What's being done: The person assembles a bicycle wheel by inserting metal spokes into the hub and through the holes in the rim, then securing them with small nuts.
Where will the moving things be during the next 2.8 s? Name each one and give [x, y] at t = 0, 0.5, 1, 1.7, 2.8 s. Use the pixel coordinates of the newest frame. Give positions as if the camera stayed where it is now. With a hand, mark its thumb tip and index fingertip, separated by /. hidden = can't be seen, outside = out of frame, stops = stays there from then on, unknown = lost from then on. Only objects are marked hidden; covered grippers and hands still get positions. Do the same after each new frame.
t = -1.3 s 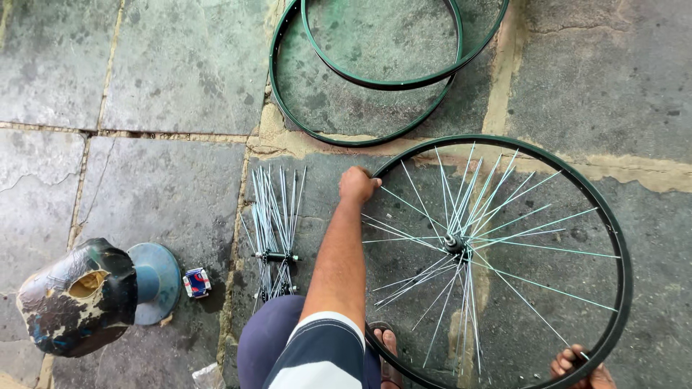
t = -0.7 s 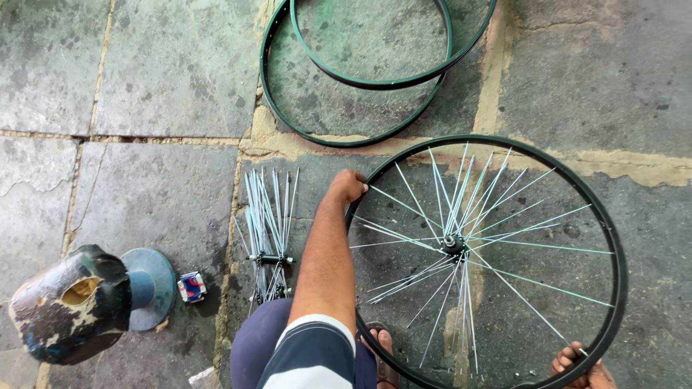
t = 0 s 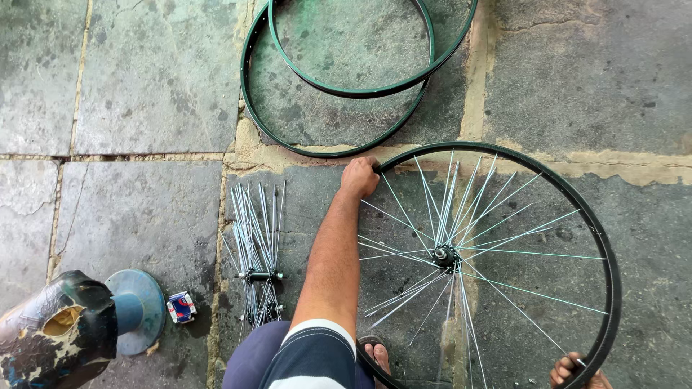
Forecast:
partly laced black bicycle wheel: [476, 274] [466, 274] [459, 261] [455, 262] [453, 257]
left hand: [373, 177]/[376, 167] [414, 129]/[412, 114] [554, 349]/[551, 344] [556, 360]/[558, 348] [549, 355]/[553, 351]
right hand: [596, 353]/[574, 348] [588, 373]/[567, 359] [578, 357]/[567, 345] [561, 360]/[567, 349] [560, 356]/[563, 348]

